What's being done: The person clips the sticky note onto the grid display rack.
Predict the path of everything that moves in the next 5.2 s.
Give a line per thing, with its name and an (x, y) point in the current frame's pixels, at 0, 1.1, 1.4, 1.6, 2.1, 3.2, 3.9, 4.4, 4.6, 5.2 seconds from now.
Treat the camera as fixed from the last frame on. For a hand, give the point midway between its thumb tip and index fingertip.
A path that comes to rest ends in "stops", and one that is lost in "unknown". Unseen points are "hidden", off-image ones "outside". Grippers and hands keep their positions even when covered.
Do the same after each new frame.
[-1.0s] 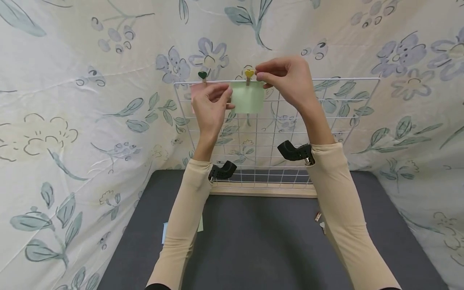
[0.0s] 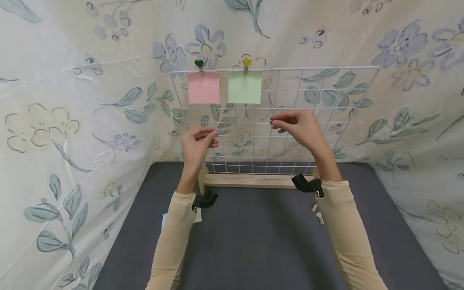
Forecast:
blue sticky note: (165, 222) (165, 222) (165, 222) (165, 222) (185, 214) (184, 216) (200, 207) (216, 204) (221, 203) (227, 203)
pale lilac heart clothespin: (320, 217) (320, 217) (320, 217) (320, 217) (321, 216) (324, 212) (325, 206) (321, 203) (318, 201) (313, 199)
left hand: (217, 130) (183, 187) (170, 203) (165, 211) (165, 220) (163, 220) (179, 210) (194, 204) (200, 203) (205, 199)
right hand: (274, 121) (304, 177) (315, 187) (321, 195) (323, 214) (326, 213) (326, 206) (322, 202) (318, 200) (313, 196)

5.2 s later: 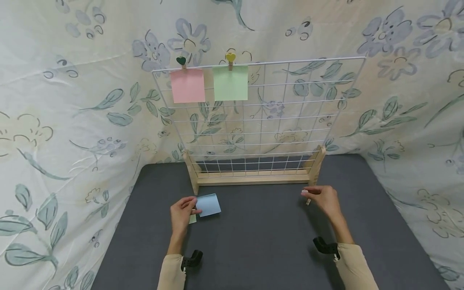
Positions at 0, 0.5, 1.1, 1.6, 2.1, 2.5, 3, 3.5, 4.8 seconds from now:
blue sticky note: (208, 205) (221, 197) (236, 190) (246, 182) (254, 172) (258, 168) (261, 159) (262, 149) (274, 117)
pale lilac heart clothespin: (304, 193) (300, 186) (292, 175) (290, 167) (291, 161) (291, 156) (292, 147) (294, 140) (305, 104)
left hand: (197, 200) (211, 191) (227, 182) (238, 174) (246, 163) (250, 158) (252, 149) (252, 140) (262, 106)
right hand: (306, 191) (300, 182) (293, 172) (291, 164) (292, 158) (291, 153) (291, 144) (294, 135) (307, 99)

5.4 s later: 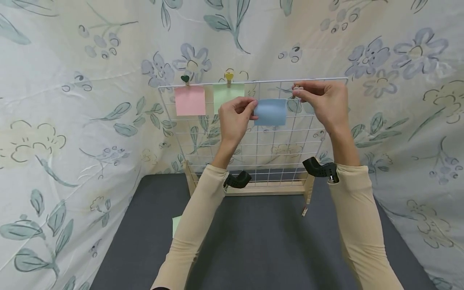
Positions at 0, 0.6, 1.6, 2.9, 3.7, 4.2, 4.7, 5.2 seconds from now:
blue sticky note: (270, 112) (273, 103) (273, 97) stops
pale lilac heart clothespin: (297, 92) (290, 77) (277, 76) (274, 78) stops
left hand: (259, 101) (262, 90) (260, 83) (257, 99) (249, 127) (223, 160) (206, 194) (178, 210)
right hand: (296, 86) (289, 70) (276, 70) (295, 116) (301, 155) (307, 174) (309, 196) (311, 205)

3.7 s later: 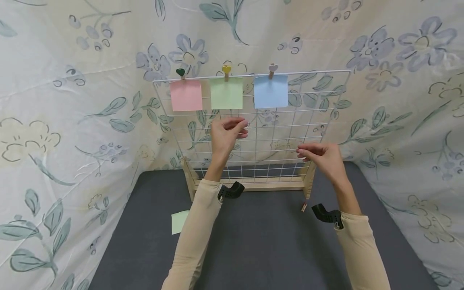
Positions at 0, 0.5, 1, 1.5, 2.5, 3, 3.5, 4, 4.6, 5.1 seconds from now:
green sticky note: (180, 222) (180, 222) (180, 222) (180, 222) (183, 218) (189, 210) (201, 205) (212, 201) (224, 200) (236, 196)
red heart clothespin: (304, 207) (304, 207) (304, 207) (304, 207) (295, 204) (296, 204) (296, 204) (301, 199) (305, 191) (310, 185)
left hand: (247, 121) (222, 155) (204, 190) (176, 207) (175, 216) (180, 210) (193, 202) (204, 198) (217, 195) (229, 192)
right hand: (301, 149) (308, 170) (309, 193) (312, 202) (302, 206) (300, 205) (300, 205) (305, 199) (310, 190) (314, 183)

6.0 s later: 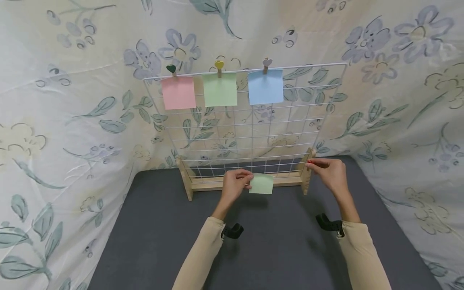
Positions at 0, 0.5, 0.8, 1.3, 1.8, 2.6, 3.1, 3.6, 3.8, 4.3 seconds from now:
green sticky note: (261, 184) (269, 172) (273, 164) (278, 154) (287, 139) (310, 108) (310, 88) (308, 85) stops
red heart clothespin: (309, 164) (309, 155) (312, 149) (309, 142) (313, 133) (335, 93) (334, 55) (317, 60) (315, 61) (312, 62)
left hand: (255, 176) (260, 164) (264, 156) (267, 145) (275, 130) (297, 97) (300, 74) (299, 71) stops
right hand: (310, 162) (309, 153) (312, 148) (310, 139) (313, 130) (338, 87) (340, 46) (320, 51) (318, 54) (315, 58)

